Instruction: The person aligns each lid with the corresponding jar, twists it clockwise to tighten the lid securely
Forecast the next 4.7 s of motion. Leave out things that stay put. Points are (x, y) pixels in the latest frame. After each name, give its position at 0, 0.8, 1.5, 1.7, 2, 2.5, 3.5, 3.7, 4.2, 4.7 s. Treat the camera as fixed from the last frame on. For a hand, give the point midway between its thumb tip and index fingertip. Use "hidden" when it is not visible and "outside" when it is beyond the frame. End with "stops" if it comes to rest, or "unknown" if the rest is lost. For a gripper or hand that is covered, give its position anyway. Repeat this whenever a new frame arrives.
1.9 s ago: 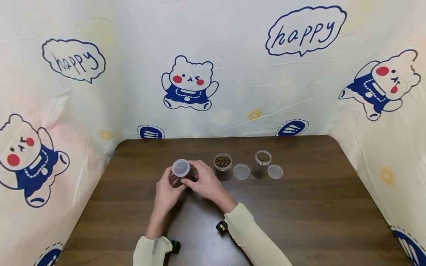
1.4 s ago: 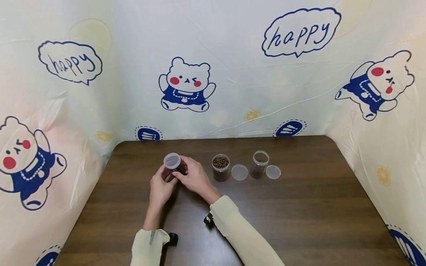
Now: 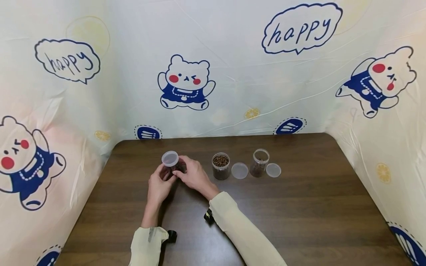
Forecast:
left hand: (167, 168) (163, 165) (173, 156) (182, 156) (193, 159) (203, 162) (215, 163) (216, 164) (216, 165) (213, 167)
right hand: (169, 165) (172, 159) (190, 149) (200, 149) (211, 152) (220, 160) (227, 172) (229, 171) (228, 172) (226, 175)

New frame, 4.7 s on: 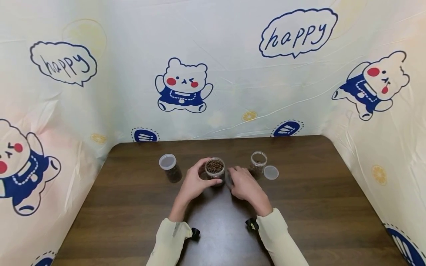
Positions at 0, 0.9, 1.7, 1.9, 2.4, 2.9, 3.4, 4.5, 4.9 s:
wide clear jar of coffee beans: (214, 172) (213, 193) stops
wide translucent round lid: (231, 177) (232, 196) (235, 197) (235, 196) (234, 193) (236, 193) (234, 190) (212, 188) (211, 189)
left hand: (211, 170) (210, 193) stops
right hand: (224, 178) (225, 195) (228, 197) (231, 197) (231, 192) (230, 192) (228, 189) (205, 190) (204, 190)

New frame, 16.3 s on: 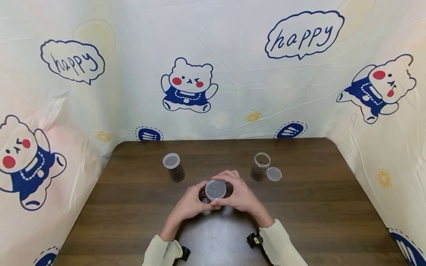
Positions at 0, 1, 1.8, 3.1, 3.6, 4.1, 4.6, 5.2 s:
wide clear jar of coffee beans: (216, 195) (215, 197) (216, 197) (221, 176) (223, 168) stops
wide translucent round lid: (216, 189) (215, 190) (216, 190) (222, 170) (223, 162) stops
left hand: (212, 197) (210, 197) (211, 198) (212, 177) (214, 169) stops
right hand: (205, 192) (206, 194) (207, 195) (215, 174) (216, 165) stops

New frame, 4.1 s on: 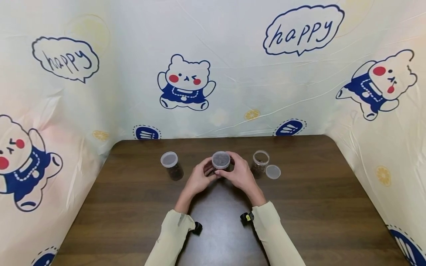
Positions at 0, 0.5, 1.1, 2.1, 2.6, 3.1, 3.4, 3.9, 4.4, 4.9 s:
left hand: (212, 167) (211, 166) (211, 167) (212, 160) (222, 154) (236, 157) (244, 161) (251, 164) (254, 165) (255, 164)
right hand: (214, 162) (214, 163) (214, 163) (218, 158) (227, 154) (254, 152) (269, 155) (270, 164) (267, 170) (266, 171)

